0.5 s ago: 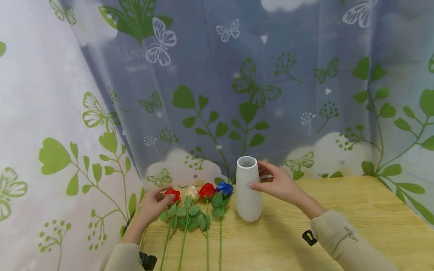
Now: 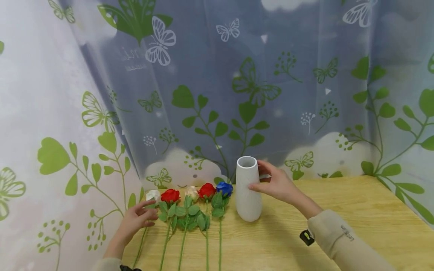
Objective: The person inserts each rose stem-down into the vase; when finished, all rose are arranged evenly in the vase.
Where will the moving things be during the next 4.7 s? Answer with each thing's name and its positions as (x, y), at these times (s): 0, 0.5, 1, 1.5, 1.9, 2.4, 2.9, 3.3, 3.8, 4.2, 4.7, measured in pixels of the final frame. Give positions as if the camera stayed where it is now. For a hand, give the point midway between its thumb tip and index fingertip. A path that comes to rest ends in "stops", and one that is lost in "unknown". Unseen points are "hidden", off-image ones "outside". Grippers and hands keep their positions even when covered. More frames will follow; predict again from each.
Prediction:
white rose: (150, 206) (150, 206) (150, 206) (150, 208) (149, 207) (149, 207) (148, 194) (147, 184) (144, 172) (139, 162) (137, 158)
left hand: (159, 201) (150, 214) (148, 220) (149, 225) (148, 224) (151, 222) (153, 209) (154, 199) (158, 186) (159, 175) (163, 162)

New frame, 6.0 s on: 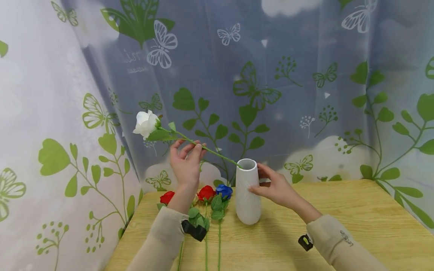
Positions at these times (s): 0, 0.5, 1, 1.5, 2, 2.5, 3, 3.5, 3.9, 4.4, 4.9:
white rose: (166, 132) (186, 129) (196, 132) (211, 128) (217, 135) (222, 139) (227, 142) stops
left hand: (196, 141) (212, 144) (223, 148) (231, 149) (237, 154) (239, 154) (237, 157) (238, 161) (228, 165) (205, 179) (187, 194)

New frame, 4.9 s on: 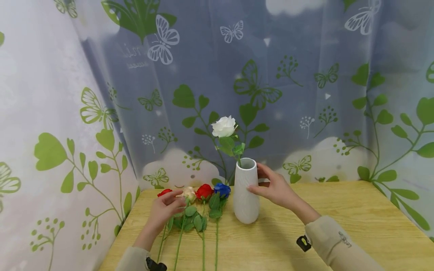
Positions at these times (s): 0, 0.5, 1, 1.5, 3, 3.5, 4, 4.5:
red rose: (164, 194) (164, 194) (164, 194) (164, 194) (170, 206) (165, 193) (154, 174) (156, 158)
left hand: (186, 192) (171, 205) (167, 214) (166, 217) (169, 220) (167, 206) (168, 187) (176, 171)

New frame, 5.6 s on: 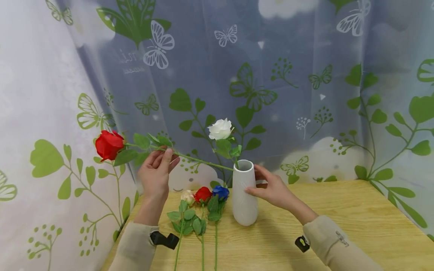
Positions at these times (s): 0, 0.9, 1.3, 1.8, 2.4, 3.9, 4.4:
red rose: (137, 148) (145, 130) (160, 131) (193, 130) (210, 133) (222, 140) (230, 145)
left hand: (172, 148) (180, 136) (193, 139) (218, 144) (231, 151) (226, 147) (231, 149)

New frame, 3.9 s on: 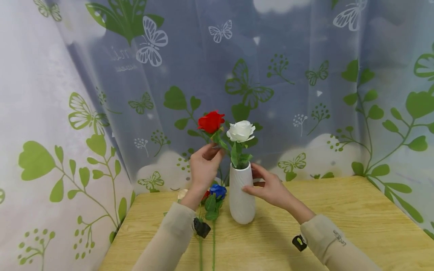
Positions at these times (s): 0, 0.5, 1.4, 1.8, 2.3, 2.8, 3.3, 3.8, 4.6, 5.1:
red rose: (218, 139) (227, 144) (230, 149) stops
peach rose: (182, 194) (182, 194) (182, 194) (182, 194) (182, 194) (182, 194) (182, 194) (182, 194) (172, 213) (175, 212)
left hand: (222, 146) (227, 148) (228, 154) (227, 156) (208, 163) (189, 176) (181, 196) (178, 211) (181, 221) (182, 221)

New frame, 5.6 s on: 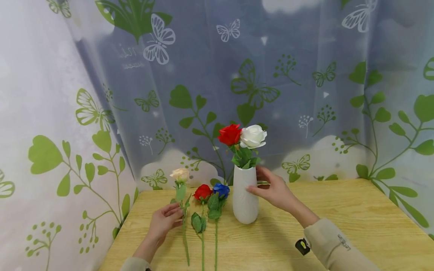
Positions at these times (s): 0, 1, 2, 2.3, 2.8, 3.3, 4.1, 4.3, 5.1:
peach rose: (182, 193) (166, 157) (165, 148) (168, 146) (178, 142) (203, 137) (224, 138) (225, 139) (228, 144)
left hand: (184, 204) (181, 166) (188, 153) (191, 151) (200, 148) (220, 150) (233, 155) (234, 155) (229, 153)

